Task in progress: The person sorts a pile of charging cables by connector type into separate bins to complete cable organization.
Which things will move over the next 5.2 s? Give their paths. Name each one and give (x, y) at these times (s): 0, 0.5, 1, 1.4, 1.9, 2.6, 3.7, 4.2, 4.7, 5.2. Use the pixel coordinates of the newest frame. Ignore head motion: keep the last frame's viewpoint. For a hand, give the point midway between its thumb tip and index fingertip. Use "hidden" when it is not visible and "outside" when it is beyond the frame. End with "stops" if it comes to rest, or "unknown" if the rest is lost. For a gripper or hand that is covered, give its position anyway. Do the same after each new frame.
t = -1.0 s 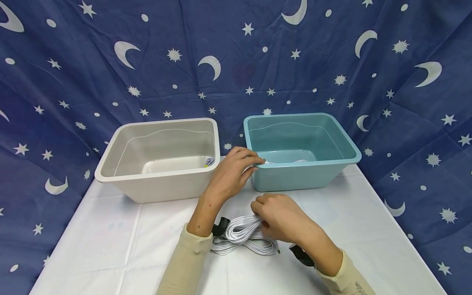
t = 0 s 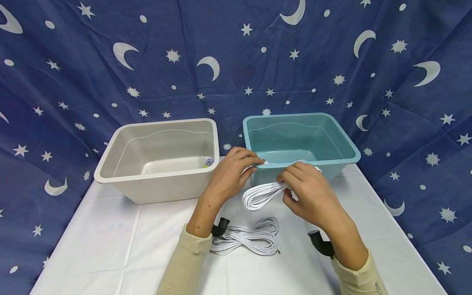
coiled white charging cable: (280, 187) (284, 171) (293, 160) (294, 157) (279, 162) stops
coiled white charging cable: (247, 239) (247, 239) (247, 239) (247, 239) (247, 239) (247, 239) (247, 239) (237, 238) stops
right hand: (283, 186) (288, 168) (297, 157) (299, 155) (299, 156) (272, 173) (244, 226) (246, 244) (243, 240) (244, 238)

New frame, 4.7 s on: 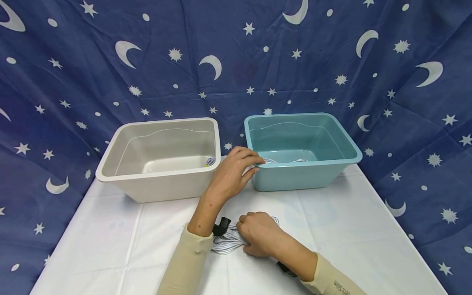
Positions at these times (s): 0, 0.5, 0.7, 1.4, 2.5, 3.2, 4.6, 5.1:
coiled white charging cable: (239, 237) (238, 239) (238, 242) (246, 237) (270, 210) (281, 191) (296, 157) (287, 162)
right hand: (244, 239) (245, 237) (247, 236) (255, 230) (276, 207) (284, 188) (300, 155) (295, 160)

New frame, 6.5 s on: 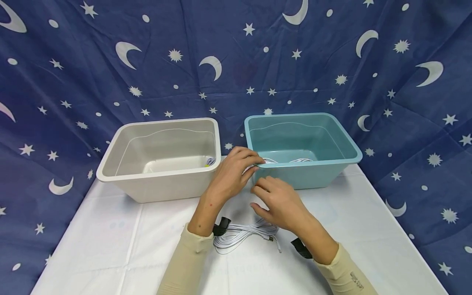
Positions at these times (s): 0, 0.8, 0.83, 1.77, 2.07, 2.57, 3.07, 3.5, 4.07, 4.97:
coiled white charging cable: (249, 230) (249, 230) (249, 230) (241, 235) (241, 234) (242, 232) (252, 223) (262, 213) (271, 199) (283, 175)
right hand: (252, 200) (246, 225) (246, 226) (246, 228) (245, 229) (250, 225) (258, 217) (266, 209) (274, 196) (284, 174)

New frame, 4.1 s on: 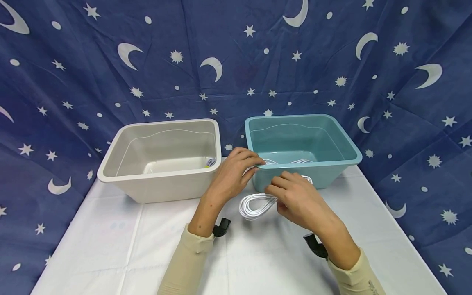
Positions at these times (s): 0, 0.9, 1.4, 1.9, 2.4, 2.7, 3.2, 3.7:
coiled white charging cable: (271, 199) (283, 175) (289, 165) (294, 160) (296, 158) (283, 163) stops
right hand: (274, 197) (285, 175) (292, 164) (296, 160) (299, 156) (301, 157) (296, 161) (287, 164)

